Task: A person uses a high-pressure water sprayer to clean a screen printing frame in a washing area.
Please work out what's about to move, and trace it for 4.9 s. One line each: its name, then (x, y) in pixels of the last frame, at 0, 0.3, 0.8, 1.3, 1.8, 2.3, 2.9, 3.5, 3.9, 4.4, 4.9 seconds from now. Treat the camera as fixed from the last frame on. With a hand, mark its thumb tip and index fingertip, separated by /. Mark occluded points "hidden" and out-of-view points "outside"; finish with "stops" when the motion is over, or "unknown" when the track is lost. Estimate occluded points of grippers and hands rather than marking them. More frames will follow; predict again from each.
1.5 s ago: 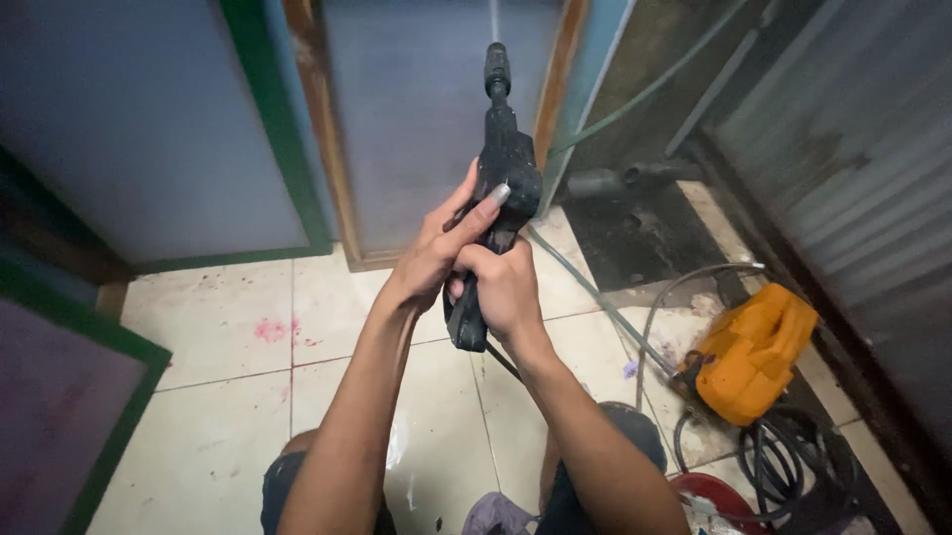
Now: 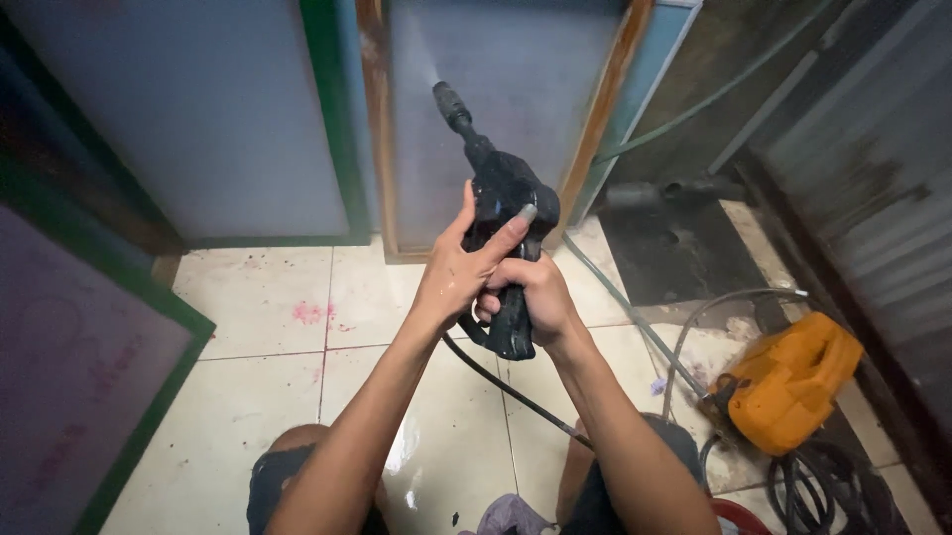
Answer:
black pressure washer spray gun: (506, 201) (512, 197) (524, 161) (502, 128) (507, 128) (531, 168) (467, 233) (545, 310) (483, 328) (458, 348) (520, 349)
left hand: (541, 219)/(480, 184) (531, 213)/(482, 180) (542, 177)/(492, 148) (521, 133)/(472, 118) (536, 129)/(478, 116) (515, 154)/(520, 144) (485, 241)/(443, 216) (550, 330)/(526, 286) (493, 349)/(471, 297) (476, 351)/(434, 334) (540, 356)/(504, 325)
right hand: (486, 281)/(487, 280) (479, 273)/(482, 277) (505, 230)/(507, 228) (504, 184)/(505, 186) (508, 184)/(509, 185) (467, 210)/(464, 213) (440, 310)/(433, 304) (510, 356)/(505, 356) (459, 387)/(461, 396) (443, 403)/(437, 408) (493, 395)/(483, 393)

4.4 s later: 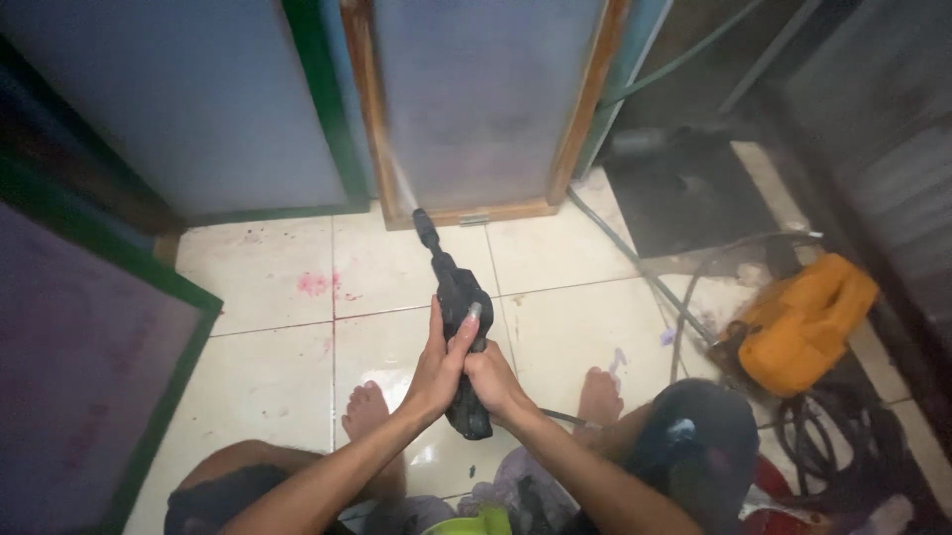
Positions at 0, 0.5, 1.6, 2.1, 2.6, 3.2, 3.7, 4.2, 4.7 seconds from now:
black pressure washer spray gun: (461, 308) (524, 305) (497, 304) (516, 284) (553, 242) (514, 198) (600, 185) (512, 225) (565, 266)
left hand: (479, 310)/(437, 295) (544, 312)/(507, 282) (525, 295)/(472, 301) (556, 302)/(500, 262) (567, 290)/(542, 214) (572, 228)/(466, 170) (623, 227)/(583, 148) (577, 226)/(477, 212) (604, 292)/(543, 245)
right hand: (450, 363)/(444, 368) (499, 353)/(490, 351) (499, 357)/(494, 357) (501, 326)/(491, 329) (512, 301)/(495, 298) (505, 274)/(492, 272) (550, 284)/(538, 282) (524, 291)/(508, 289) (540, 315)/(524, 313)

